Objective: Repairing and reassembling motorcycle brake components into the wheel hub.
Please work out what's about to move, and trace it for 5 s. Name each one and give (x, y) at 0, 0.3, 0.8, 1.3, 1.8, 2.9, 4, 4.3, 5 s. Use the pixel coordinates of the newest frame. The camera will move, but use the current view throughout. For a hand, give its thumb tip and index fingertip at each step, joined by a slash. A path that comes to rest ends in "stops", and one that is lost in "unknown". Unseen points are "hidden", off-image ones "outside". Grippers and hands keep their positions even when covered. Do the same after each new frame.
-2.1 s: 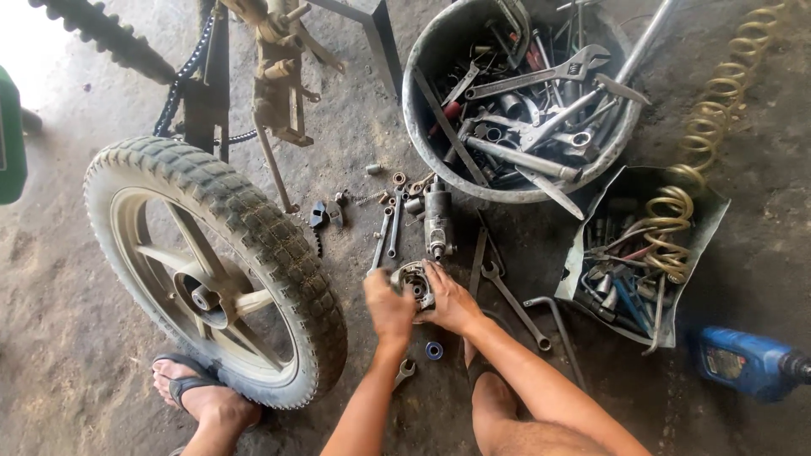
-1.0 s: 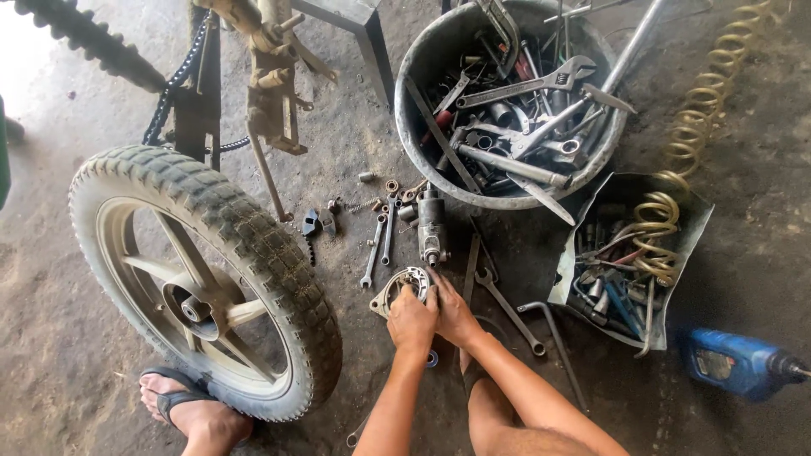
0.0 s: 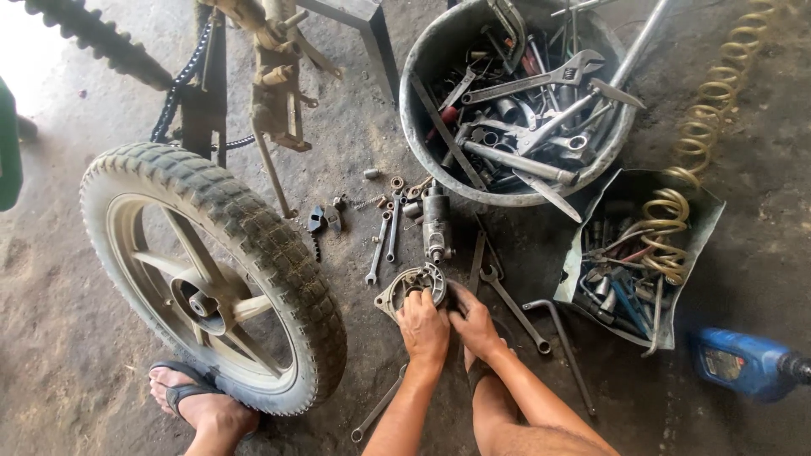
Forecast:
pair of brake shoes with springs: (430, 285) (426, 287) (423, 286) (422, 291) (425, 296) (423, 290) (423, 294) (426, 296) (427, 303)
left hand: (441, 307)/(430, 295) (442, 305)/(428, 299) (438, 303)/(424, 297) (432, 320)/(383, 301) (433, 323)/(396, 310) (418, 296)/(415, 287) (428, 320)/(371, 296) (419, 325)/(380, 285) (416, 319)/(400, 280)
right hand: (446, 311)/(448, 281) (441, 284)/(444, 274) (426, 284)/(433, 272) (423, 286)/(433, 273) (423, 283)/(434, 277) (423, 279)/(437, 281) (432, 281)/(449, 284) (438, 286)/(454, 294) (442, 288)/(457, 310)

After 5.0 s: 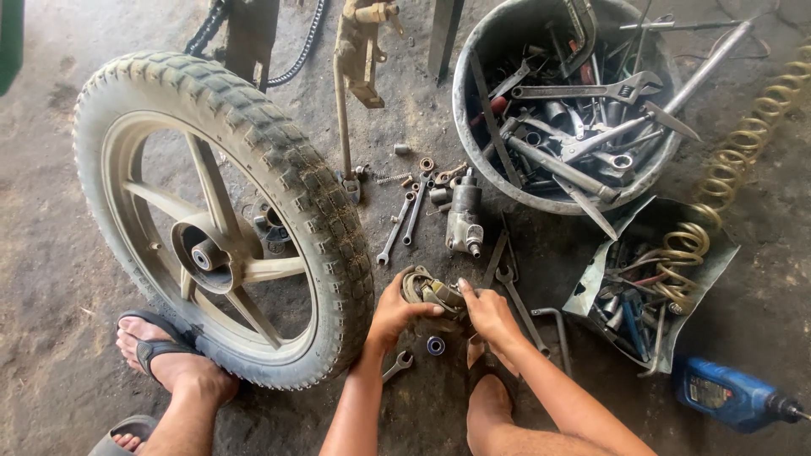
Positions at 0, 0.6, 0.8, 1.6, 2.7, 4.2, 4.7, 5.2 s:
round metal brake backing plate: (426, 294) (428, 301) (426, 307) (413, 317) (417, 317) (423, 327) stops
pair of brake shoes with springs: (441, 295) (440, 302) (440, 307) (421, 326) (423, 333) (499, 311) stops
left hand: (437, 311)/(417, 269) (437, 320)/(420, 276) (434, 331)/(418, 279) (409, 353)/(389, 298) (414, 347)/(399, 344) (493, 324)/(475, 294) stops
right hand: (461, 282)/(469, 306) (450, 288)/(449, 286) (453, 298)/(447, 286) (427, 350)/(431, 317) (437, 355)/(439, 325) (509, 312)/(517, 298) (510, 314)/(515, 302) (500, 316)/(507, 308)

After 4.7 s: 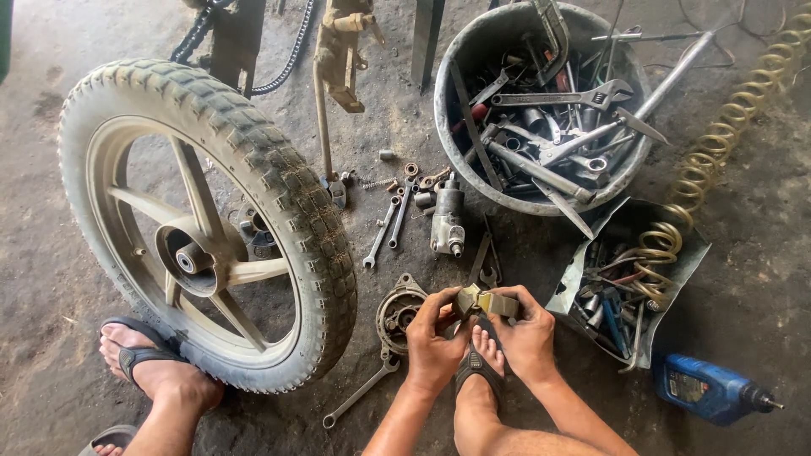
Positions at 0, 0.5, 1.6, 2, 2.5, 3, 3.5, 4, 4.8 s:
pair of brake shoes with springs: (479, 304) (479, 306) (477, 314) (478, 316) (481, 314) (513, 339) (511, 341) (508, 346) (498, 346)
left hand: (473, 317)/(458, 289) (474, 322)/(458, 292) (462, 324)/(459, 302) (463, 326)/(459, 306) (471, 326)/(461, 304) (487, 346)/(488, 340) (482, 348)/(490, 337) (481, 349)/(491, 345) (481, 345)/(487, 338)
right hand: (490, 308)/(495, 295) (482, 310)/(488, 302) (480, 318)/(483, 310) (481, 318)/(485, 309) (483, 314)/(488, 303) (510, 338)/(523, 321) (502, 353)/(521, 324) (509, 347)/(520, 331) (509, 348)/(517, 332)

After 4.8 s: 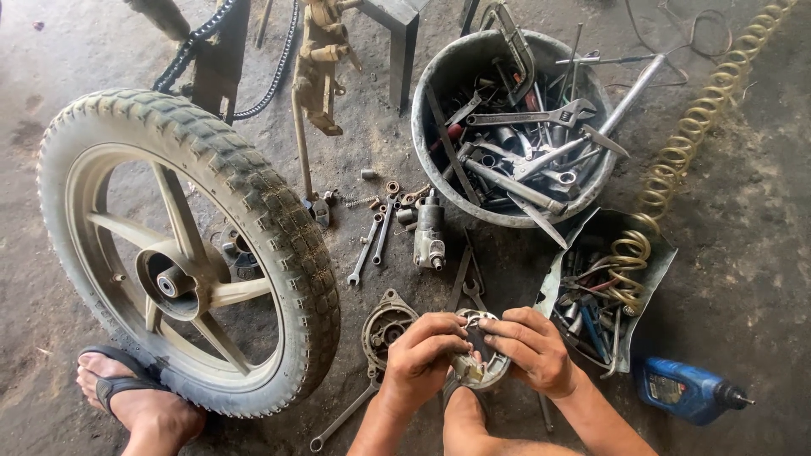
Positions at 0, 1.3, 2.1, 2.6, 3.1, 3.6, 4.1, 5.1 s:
pair of brake shoes with springs: (475, 350) (466, 338) (478, 333) (500, 333) (497, 317) (497, 315) (498, 316) (501, 325)
left hand: (459, 349)/(464, 342) (451, 330)/(454, 324) (461, 320)/(464, 312) (454, 315)/(450, 312) (455, 303)/(451, 300) (447, 286)/(446, 278) (488, 312)/(483, 300) (489, 320)/(479, 300)
right hand: (486, 351)/(492, 335) (482, 329)/(475, 326) (497, 323)/(485, 327) (519, 323)/(508, 320) (521, 308)/(509, 304) (520, 306)/(505, 302) (520, 307)/(507, 301) (500, 319)/(502, 312)

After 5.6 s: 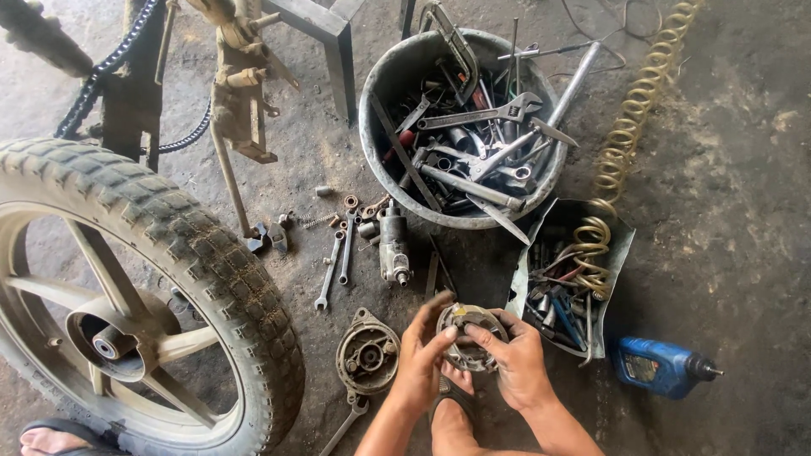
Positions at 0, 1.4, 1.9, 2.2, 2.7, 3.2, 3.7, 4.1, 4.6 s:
left hand: (454, 331)/(452, 297) (460, 353)/(459, 305) (468, 346)/(460, 310) (470, 351)/(466, 315) (471, 349)/(465, 313) (460, 336)/(462, 311) (454, 333)/(455, 310) (442, 331)/(448, 311) (443, 336)/(441, 314)
right hand: (475, 330)/(473, 317) (471, 333)/(469, 329) (476, 330)/(477, 324) (488, 323)/(488, 331) (485, 327)/(489, 338) (476, 325)/(479, 335) (473, 324)/(472, 331) (474, 323)/(472, 318) (464, 314)/(462, 312)

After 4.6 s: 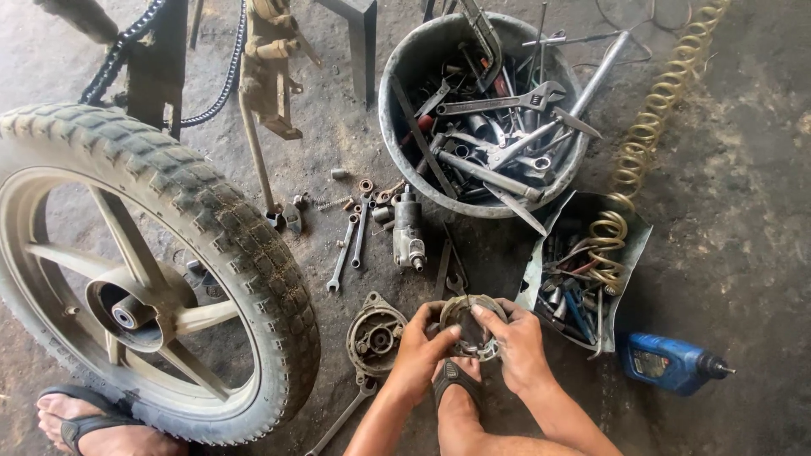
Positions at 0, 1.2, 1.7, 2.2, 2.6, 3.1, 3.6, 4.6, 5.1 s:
pair of brake shoes with springs: (473, 327) (474, 329) (471, 332) (469, 335) (466, 336) (452, 335) (434, 331) (366, 327) (359, 346)
left hand: (457, 330)/(455, 308) (467, 323)/(457, 312) (465, 328)/(453, 316) (466, 336)/(454, 326) (462, 334)/(451, 324) (445, 321)/(442, 314) (425, 320)/(424, 314) (357, 335)/(353, 327) (368, 358)/(364, 355)
right hand: (479, 309)/(476, 307) (479, 346)/(495, 325) (474, 344)/(488, 325) (471, 349)/(483, 331) (467, 354)/(481, 334) (457, 339)/(463, 324) (440, 327)/(446, 318) (371, 320)/(374, 304) (375, 349)/(368, 332)

